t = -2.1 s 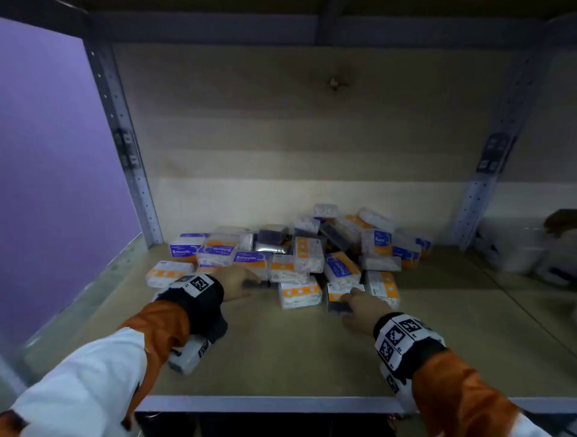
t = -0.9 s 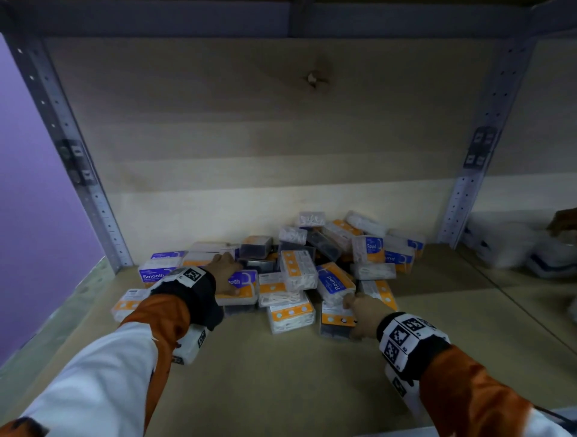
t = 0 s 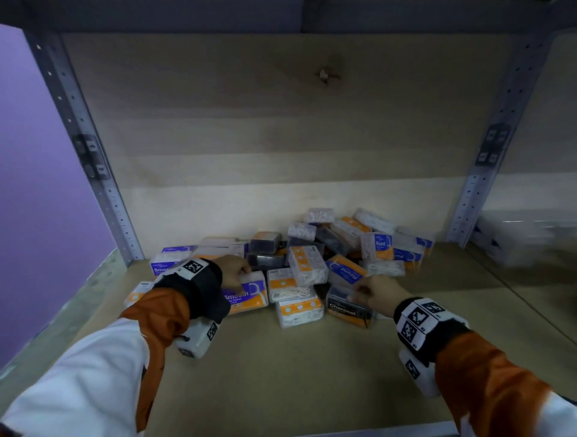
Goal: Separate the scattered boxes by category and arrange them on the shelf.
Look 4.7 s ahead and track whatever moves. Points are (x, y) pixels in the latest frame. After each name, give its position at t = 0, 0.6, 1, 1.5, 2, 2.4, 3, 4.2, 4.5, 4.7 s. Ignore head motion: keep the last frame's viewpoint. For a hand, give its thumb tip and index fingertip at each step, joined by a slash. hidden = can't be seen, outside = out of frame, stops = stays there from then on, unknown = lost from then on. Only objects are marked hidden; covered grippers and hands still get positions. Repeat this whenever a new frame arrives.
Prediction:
purple and orange Smooth box: (247, 293) (208, 338) (198, 364) stops
black Charcoal box: (349, 306) (335, 337) (318, 365) stops
purple and orange Smooth box: (207, 263) (207, 263) (207, 263) (207, 263) (207, 263) (209, 268) (208, 270) (208, 270) (205, 275) (202, 277)
purple and orange Smooth box: (307, 265) (307, 265) (307, 265) (307, 265) (301, 265) (298, 266) (289, 269) (288, 265) stops
left hand: (244, 289)/(249, 267) (207, 339)/(221, 308) (199, 362)/(216, 328) (205, 365)/(219, 333) (203, 279)/(210, 262) (196, 277)/(203, 261) (199, 275)/(203, 265) (203, 275)/(208, 247) (201, 282)/(207, 253) (200, 277)/(202, 256)
right hand: (347, 299)/(354, 299) (338, 334)/(347, 326) (317, 363)/(305, 327) (305, 324)/(301, 304) (301, 285)/(297, 252) (299, 288)/(295, 252) (297, 283)/(287, 257) (295, 266)/(299, 248) (294, 265)/(299, 251) (290, 266)/(296, 255)

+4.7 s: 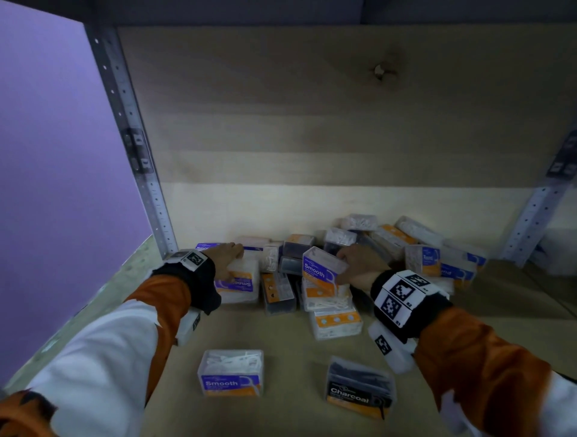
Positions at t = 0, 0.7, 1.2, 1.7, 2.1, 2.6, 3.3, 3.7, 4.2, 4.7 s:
purple and orange Smooth box: (237, 278) (197, 321) (190, 340) (186, 350) (186, 350) (186, 361) stops
purple and orange Smooth box: (324, 272) (276, 320) (262, 338) (263, 340) (264, 341) (271, 345) stops
left hand: (234, 277)/(237, 255) (198, 323)/(196, 298) (191, 342)/(191, 313) (187, 353)/(186, 325) (184, 355)/(188, 326) (216, 365)/(228, 326) (223, 370)/(235, 342) (223, 370)/(231, 340) stops
right hand: (331, 275)/(336, 263) (283, 315)/(287, 303) (273, 345)/(274, 321) (273, 352)/(276, 326) (267, 358)/(270, 327) (312, 328)/(312, 308) (335, 325)/(330, 301) (340, 334)/(332, 305) (341, 333)/(330, 304) (342, 335)/(331, 310)

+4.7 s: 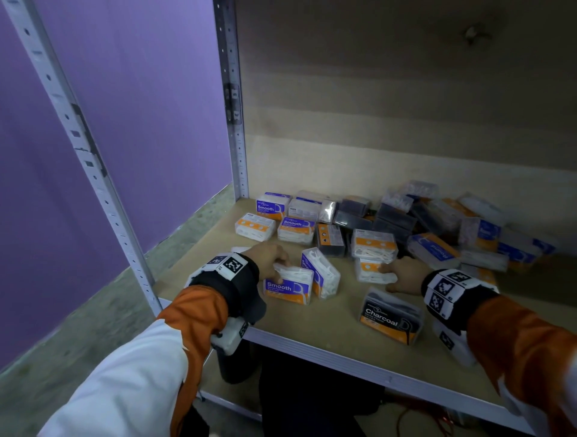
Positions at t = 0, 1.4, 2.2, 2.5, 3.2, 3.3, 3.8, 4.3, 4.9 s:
black Charcoal box: (330, 239) (330, 239) (330, 239) (331, 243) (332, 248) (329, 248) (325, 237) (325, 236) (337, 226)
blue and orange Round box: (433, 250) hidden (434, 244) (433, 248) (432, 245) (433, 245) (431, 241) (434, 241) (464, 237)
left hand: (280, 278)/(287, 261) (290, 260)/(291, 252) (322, 232)/(340, 225) (325, 240)/(347, 234) (326, 249)/(346, 242) (325, 250)/(340, 243) (338, 228)/(334, 230) (324, 236)/(332, 222) (339, 222)/(348, 206)
right hand: (382, 282)/(376, 262) (400, 258)/(401, 257) (427, 258)/(450, 247) (428, 260)/(442, 254) (429, 261)/(441, 249) (431, 263)/(442, 248) (429, 261)/(440, 252) (437, 249)/(449, 236) (471, 247)/(481, 232)

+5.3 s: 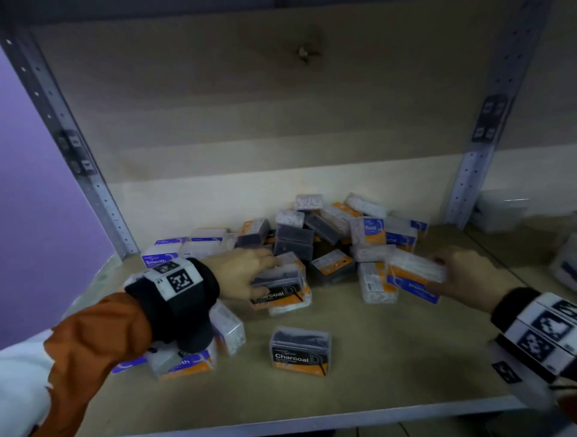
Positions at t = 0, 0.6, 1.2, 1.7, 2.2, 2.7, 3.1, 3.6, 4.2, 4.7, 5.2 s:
black Charcoal box: (278, 287) (321, 321) (320, 326) (317, 321) stops
blue and orange Round box: (415, 275) (480, 314) (482, 311) (479, 314) (477, 299) stops
blue and orange Round box: (290, 262) (290, 262) (290, 262) (290, 262) (288, 268) (284, 272) (282, 266) stops
black Charcoal box: (332, 266) (332, 266) (332, 266) (332, 266) (330, 265) (330, 264) (326, 270) (322, 277) (328, 285) (338, 278) (340, 277)
left hand: (272, 285)/(286, 257) (313, 317)/(326, 293) (310, 321)/(322, 297) (316, 312)/(315, 298) (287, 280)/(284, 257) (276, 283)/(266, 271) (274, 262)/(270, 259) (269, 254)/(278, 253) (277, 261)/(271, 253) (277, 261)/(276, 247) (276, 261)/(276, 247)
right hand: (425, 287)/(426, 265) (481, 316)/(480, 298) (479, 316)/(481, 296) (443, 287)/(453, 287) (338, 278)/(338, 267) (327, 289)/(323, 279) (327, 290)/(332, 283) (332, 282)/(325, 269) (332, 286)/(333, 277) (331, 266)/(339, 264) (345, 281)/(344, 262)

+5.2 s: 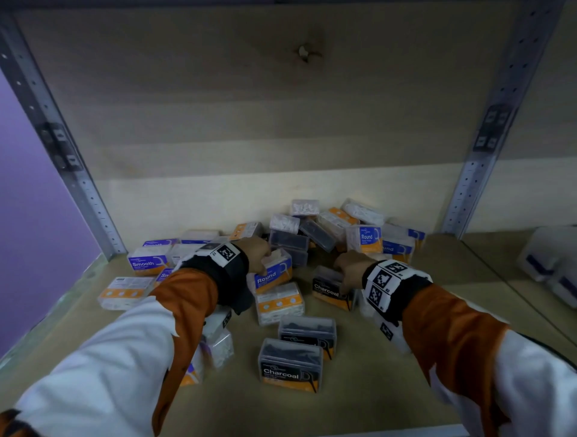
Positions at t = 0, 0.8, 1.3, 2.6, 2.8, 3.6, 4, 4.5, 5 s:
blue and orange Round box: (479, 322) (479, 322) (479, 322) (482, 336) (482, 336) (473, 326) stops
blue and orange Round box: (271, 271) (272, 270) (299, 259) (424, 332) (425, 331) (407, 340) stops
black Charcoal box: (334, 287) (337, 314) (343, 313) stops
left hand: (269, 268)/(269, 253) (268, 268)/(267, 256) (299, 259)/(294, 245) (420, 341)/(407, 321) (419, 340)/(406, 321) (401, 313)/(387, 301) (328, 287)/(323, 277) (274, 299)/(282, 284) (281, 309)/(282, 284)
right hand: (339, 292)/(338, 270) (339, 315)/(343, 297) (413, 294)/(405, 277) (478, 322)/(464, 299) (476, 323)/(461, 298) (452, 299)/(443, 279) (392, 259)/(387, 238) (369, 255)/(362, 217) (368, 255)/(364, 222)

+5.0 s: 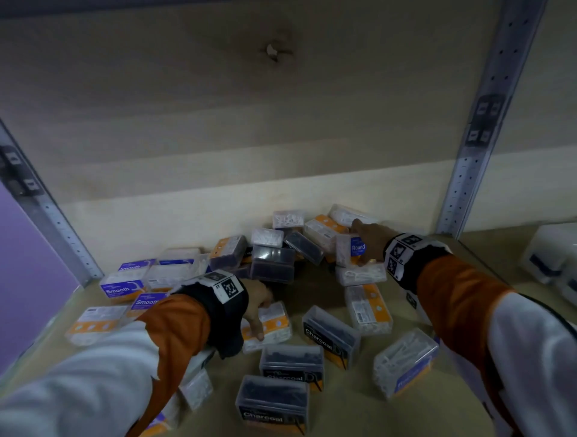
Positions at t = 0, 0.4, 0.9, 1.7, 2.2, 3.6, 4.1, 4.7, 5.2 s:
purple and orange Smooth box: (267, 326) (275, 324) (265, 321) (263, 314) (263, 320) (205, 358) (188, 434) (191, 430) (192, 428)
blue and orange Round box: (352, 250) (352, 249) (353, 248) (397, 249) (438, 297) (441, 309) stops
left hand: (265, 333)/(267, 302) (265, 345)/(267, 303) (263, 309)/(266, 299) (264, 314)/(269, 291) (262, 317)/(265, 296) (204, 360)/(218, 309) outside/(204, 377) (188, 428)/(210, 376) (193, 420)/(216, 372)
right hand: (358, 265)/(353, 229) (359, 257)/(355, 228) (364, 251)/(359, 229) (403, 254)/(404, 230) (448, 294)/(435, 267) (374, 367)/(360, 321) (372, 381)/(358, 329) (372, 383)/(357, 330) (369, 377)/(356, 329)

